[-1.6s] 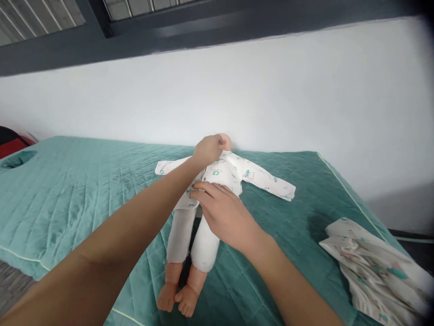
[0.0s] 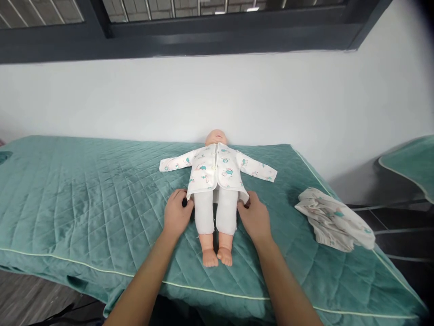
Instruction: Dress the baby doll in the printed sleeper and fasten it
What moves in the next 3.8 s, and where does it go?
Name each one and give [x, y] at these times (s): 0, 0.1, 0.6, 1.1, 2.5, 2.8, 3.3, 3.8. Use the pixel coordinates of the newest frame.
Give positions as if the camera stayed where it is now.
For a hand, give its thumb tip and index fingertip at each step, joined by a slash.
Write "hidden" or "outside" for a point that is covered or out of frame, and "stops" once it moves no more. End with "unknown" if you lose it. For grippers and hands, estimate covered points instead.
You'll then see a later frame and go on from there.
left hand: [190, 197]/[193, 199] [190, 198]/[191, 201] [188, 199]/[189, 195] [183, 193]/[186, 187] [157, 174]/[158, 168] [159, 174]/[161, 169] [190, 192]/[191, 181] [197, 194]/[202, 186]
right hand: [242, 201]/[241, 196] [246, 201]/[244, 196] [248, 202]/[242, 186] [246, 205]/[244, 188] unknown

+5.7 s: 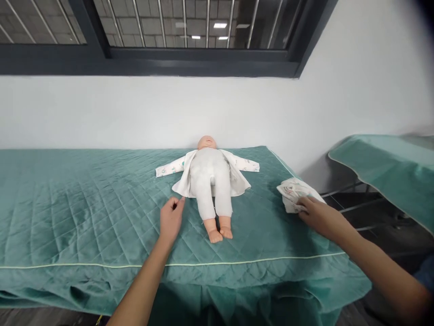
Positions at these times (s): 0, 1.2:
white printed baby pants: [297, 194] [171, 190]
left hand: [184, 197]/[180, 210] [118, 116]/[111, 60]
right hand: [299, 208]/[296, 208] [184, 164]/[204, 166]

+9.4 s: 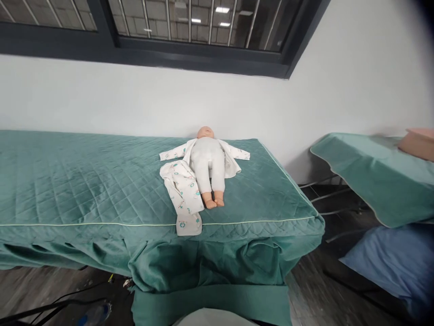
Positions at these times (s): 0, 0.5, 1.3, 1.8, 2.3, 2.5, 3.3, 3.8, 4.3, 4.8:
white printed baby pants: [183, 193] [183, 193] [185, 204] [187, 201] [210, 185] [216, 190] [221, 191] [216, 187] [211, 200] [216, 221]

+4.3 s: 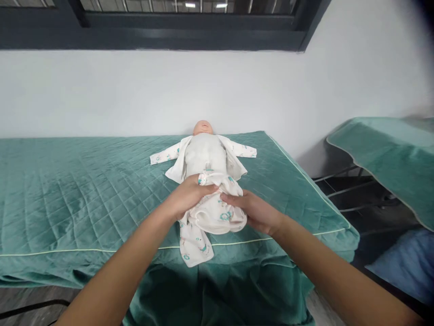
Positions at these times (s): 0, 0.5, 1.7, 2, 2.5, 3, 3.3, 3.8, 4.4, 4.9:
white printed baby pants: [212, 212] [218, 236] [210, 207] [208, 197] [208, 204] [208, 210] [215, 215] [207, 214] [212, 210] [205, 213]
left hand: [224, 185]/[223, 185] [222, 207]/[218, 211] [225, 184]/[225, 179] [220, 167]/[222, 163] [219, 167]/[218, 162] [201, 166]/[203, 169] [210, 183]/[212, 180] [199, 168]/[193, 169] [210, 183]/[210, 178] [202, 171]/[199, 176]
right hand: [222, 195]/[215, 198] [228, 217]/[220, 215] [235, 187]/[232, 179] [232, 167]/[228, 162] [231, 170]/[232, 162] [203, 175]/[205, 170] [214, 167]/[219, 164] [203, 181]/[205, 177] [212, 160]/[217, 162] [209, 187]/[202, 182]

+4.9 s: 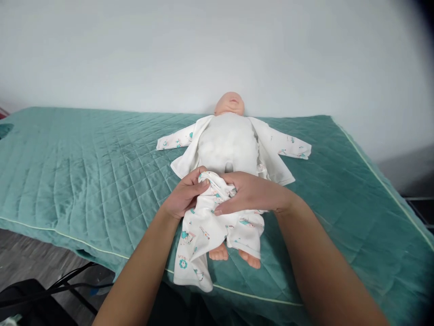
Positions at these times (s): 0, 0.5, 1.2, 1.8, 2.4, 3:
white printed baby pants: [213, 223] [228, 220] [230, 223] [214, 222] [231, 239] [223, 253]
left hand: [212, 180]/[207, 184] [231, 200]/[229, 189] [221, 206]/[222, 186] [211, 189]/[211, 183] [221, 249]/[223, 240] [201, 258]/[199, 245]
right hand: [216, 213]/[209, 197] [232, 174]/[237, 174] [230, 191]/[228, 181] [218, 227]/[203, 207] [228, 207]/[225, 202] [224, 225]/[225, 220]

